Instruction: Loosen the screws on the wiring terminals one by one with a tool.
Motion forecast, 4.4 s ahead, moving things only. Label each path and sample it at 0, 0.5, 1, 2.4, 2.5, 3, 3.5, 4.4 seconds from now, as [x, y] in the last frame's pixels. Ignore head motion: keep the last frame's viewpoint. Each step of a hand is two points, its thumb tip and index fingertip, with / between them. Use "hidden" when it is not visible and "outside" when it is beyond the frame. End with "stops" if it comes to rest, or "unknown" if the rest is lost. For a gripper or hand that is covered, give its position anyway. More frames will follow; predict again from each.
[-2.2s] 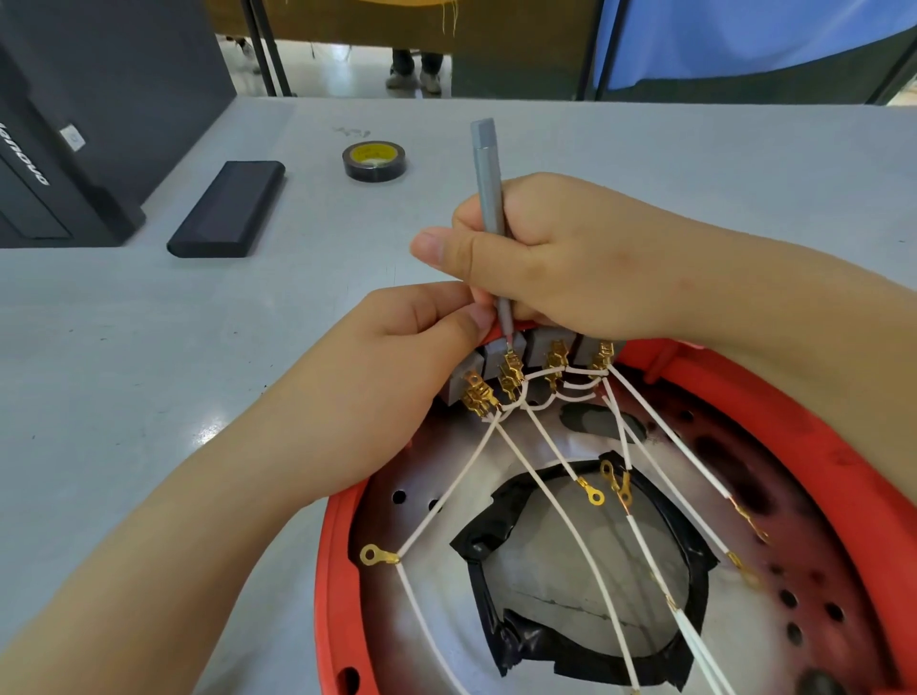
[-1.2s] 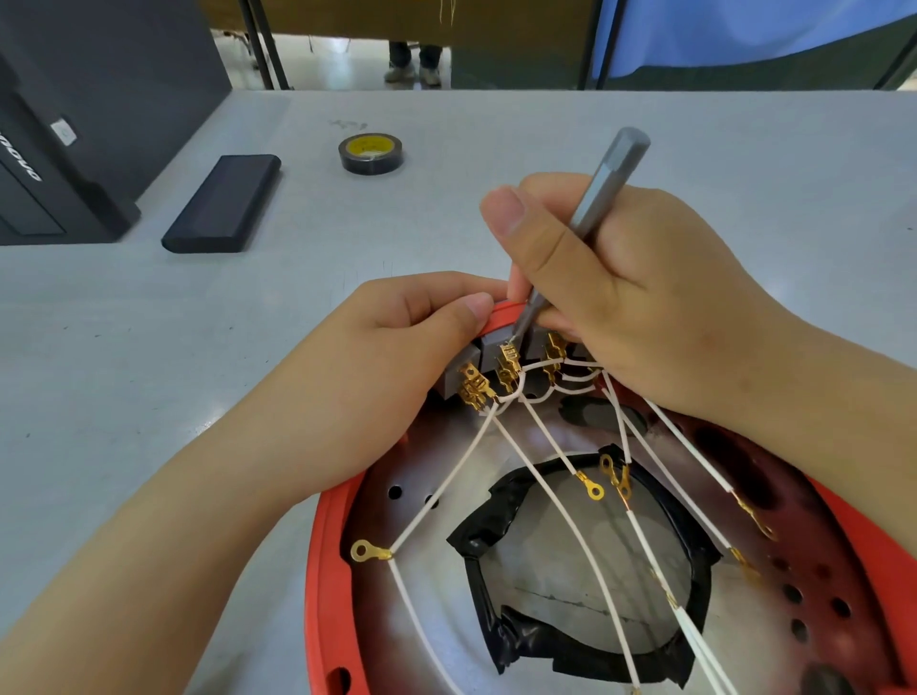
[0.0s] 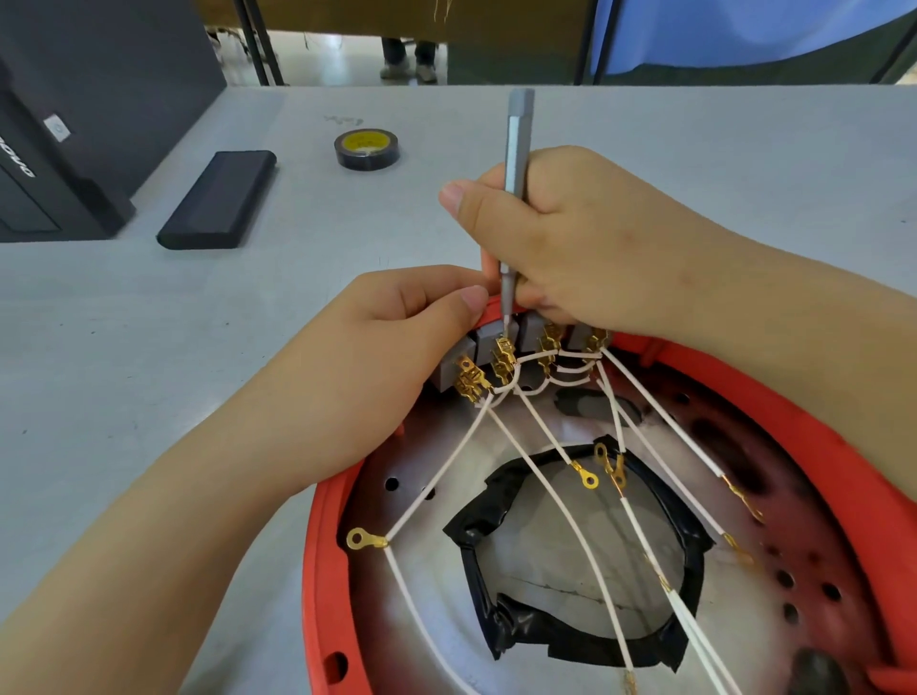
gray metal screwdriver: [514, 201] [568, 227] [575, 249] [535, 201] [552, 200] [575, 243] [523, 202] [612, 231]
left hand: [497, 289]/[544, 295] [496, 288]/[556, 311] [496, 283]/[554, 309] [492, 288]/[552, 301] [490, 291]/[550, 304] [495, 286]/[551, 318] [489, 291]/[548, 307] [488, 290]/[549, 303]
right hand: [437, 175]/[491, 258] [446, 217]/[509, 281] [458, 237]/[510, 290] [460, 195]/[516, 269] [471, 186]/[528, 265] [467, 215]/[550, 268] [447, 184]/[502, 270] [513, 238]/[581, 268]

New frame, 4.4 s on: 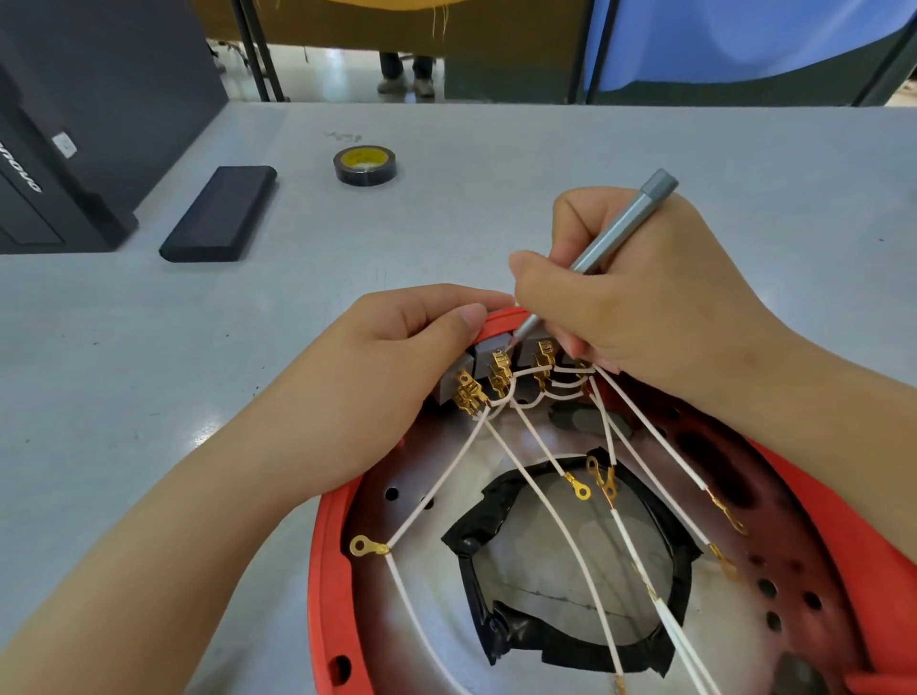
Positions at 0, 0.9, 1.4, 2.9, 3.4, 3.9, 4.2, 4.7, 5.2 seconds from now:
gray metal screwdriver: [595, 252] [579, 244] [588, 237] [503, 227] [544, 202] [560, 230] [560, 236] [513, 229] [498, 233]
left hand: [479, 306]/[536, 319] [480, 311]/[537, 315] [475, 310]/[525, 312] [499, 303]/[539, 306] [485, 307]/[539, 320] [485, 307]/[542, 317] [484, 311]/[540, 318] [494, 300]/[544, 300] [504, 301]/[544, 307]
right hand: [503, 257]/[565, 286] [500, 258]/[561, 282] [504, 248]/[566, 278] [449, 239]/[493, 281] [476, 200]/[529, 246] [491, 238]/[545, 271] [489, 240]/[546, 275] [458, 245]/[499, 272] [455, 230]/[497, 255]

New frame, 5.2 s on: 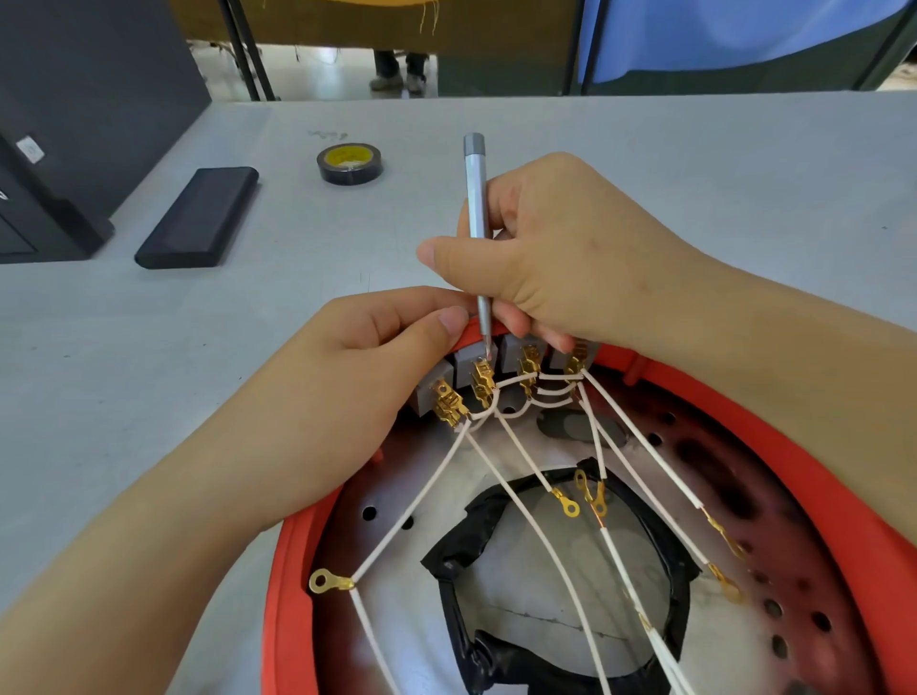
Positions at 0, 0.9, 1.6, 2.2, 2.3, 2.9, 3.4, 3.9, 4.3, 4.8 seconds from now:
gray metal screwdriver: [480, 234] [482, 238] [503, 230] [480, 241] [477, 250] [498, 243] [503, 236] [512, 238] [561, 177] [591, 231]
round red appliance base with wiring: [585, 580] [586, 583] [584, 582] [584, 584] [583, 584] [586, 585] [583, 584] [586, 586] [594, 582] [610, 617]
left hand: [486, 306]/[530, 311] [469, 308]/[524, 315] [484, 308]/[525, 316] [470, 308]/[529, 321] [476, 306]/[531, 320] [472, 312]/[527, 322] [463, 308]/[522, 315] [465, 311]/[524, 320] [486, 333]/[521, 321] [453, 340]/[476, 327]
right hand: [435, 231]/[479, 257] [428, 252]/[467, 278] [434, 233]/[484, 272] [419, 252]/[459, 286] [415, 262]/[457, 295] [434, 242]/[479, 278] [437, 238]/[487, 277] [448, 236]/[497, 276] [489, 156]/[535, 218] [511, 198]/[560, 274]

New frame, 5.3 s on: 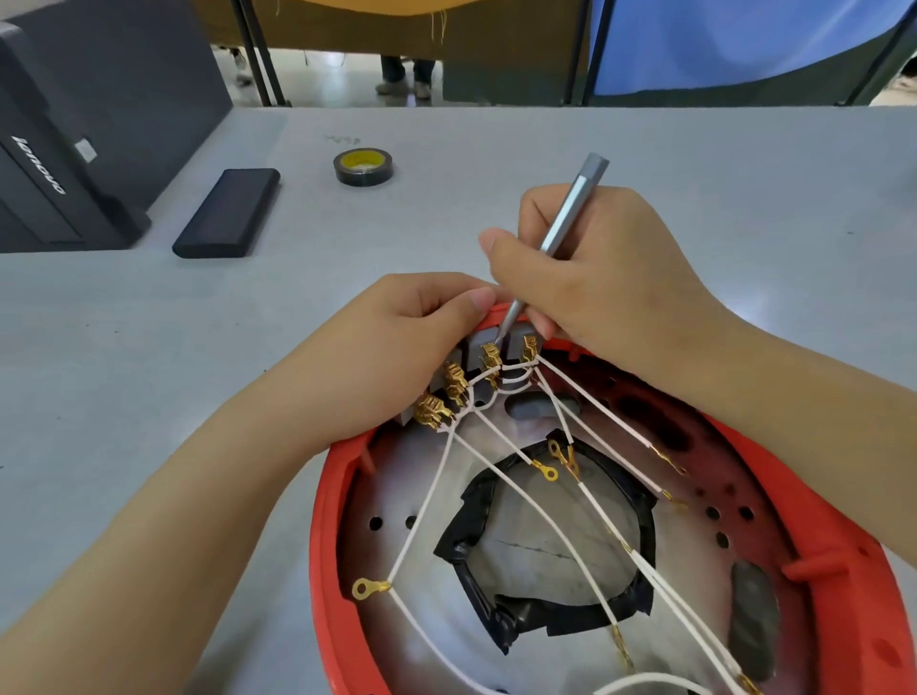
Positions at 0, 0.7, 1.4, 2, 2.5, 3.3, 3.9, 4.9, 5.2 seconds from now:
gray metal screwdriver: [552, 241] [568, 262] [543, 247] [558, 248] [568, 254] [568, 263] [543, 242] [561, 265] [555, 260]
left hand: [503, 281]/[549, 307] [497, 281]/[538, 309] [495, 283]/[540, 304] [491, 284]/[537, 309] [490, 284]/[538, 309] [497, 279]/[543, 310] [498, 287]/[540, 308] [494, 281]/[531, 317] [494, 280]/[530, 322]
right hand: [483, 231]/[533, 280] [494, 238]/[550, 294] [483, 249]/[539, 278] [480, 240]/[532, 285] [489, 238]/[548, 291] [499, 244]/[553, 291] [479, 250]/[540, 277] [487, 245]/[542, 281] [483, 241]/[537, 283]

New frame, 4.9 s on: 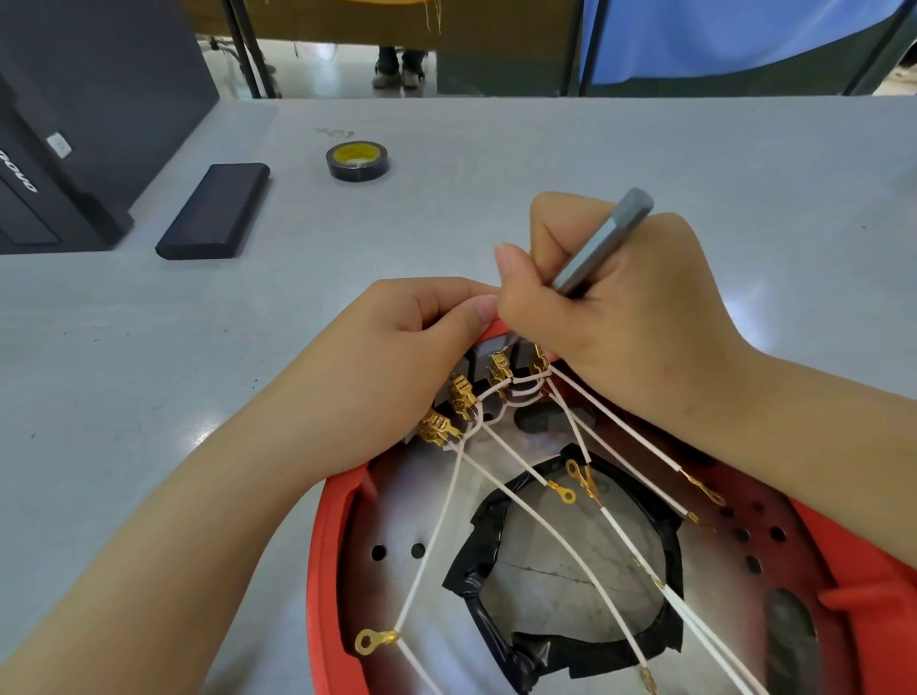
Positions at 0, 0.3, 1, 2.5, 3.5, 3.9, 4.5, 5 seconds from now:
gray metal screwdriver: [580, 268] [574, 262] [548, 241] [540, 230] stops
left hand: [503, 285]/[545, 325] [503, 284]/[544, 330] [505, 288]/[552, 325] [506, 289]/[556, 308] [504, 290]/[552, 314] [506, 288]/[554, 316] [491, 290]/[538, 328] [504, 288]/[554, 322]
right hand: [496, 246]/[560, 286] [492, 241]/[554, 288] [479, 241]/[542, 275] [472, 196]/[518, 274] stops

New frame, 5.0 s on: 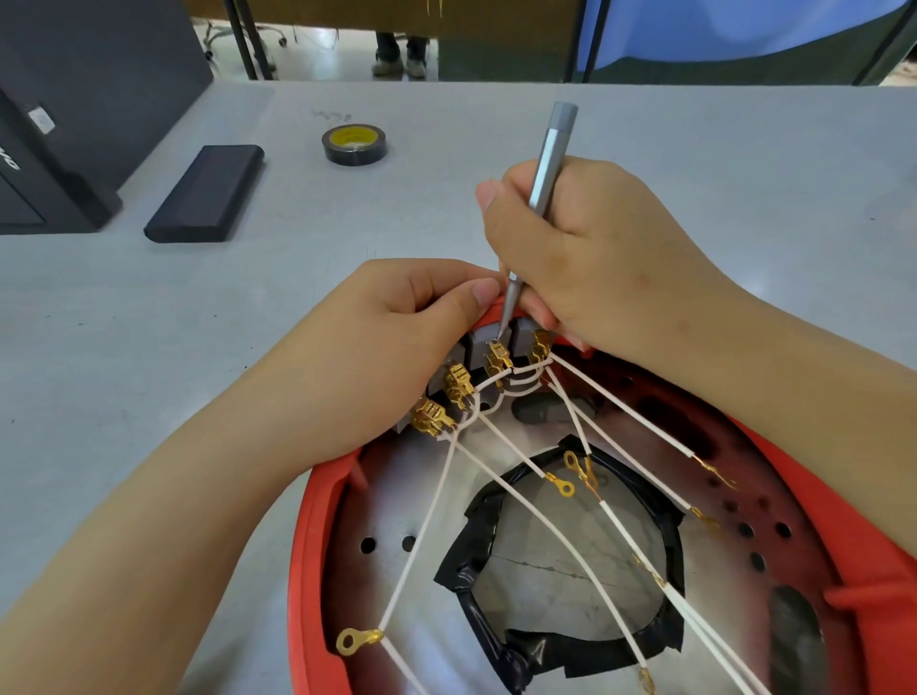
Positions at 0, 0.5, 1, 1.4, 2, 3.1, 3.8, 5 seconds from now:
gray metal screwdriver: [537, 209] [536, 214] [541, 213] [527, 212] [545, 209] [522, 215] [530, 224] [529, 233]
left hand: [505, 272]/[557, 308] [508, 270]/[557, 303] [497, 276]/[546, 311] [503, 272]/[552, 308] [501, 276]/[549, 310] [493, 273]/[539, 311] [495, 271]/[539, 319] [500, 274]/[551, 300]
right hand: [473, 181]/[517, 252] [467, 187]/[516, 263] [472, 185]/[523, 259] [463, 187]/[516, 256] [475, 178]/[523, 253] [458, 189]/[515, 253] [456, 195]/[508, 267] [459, 203]/[516, 276]

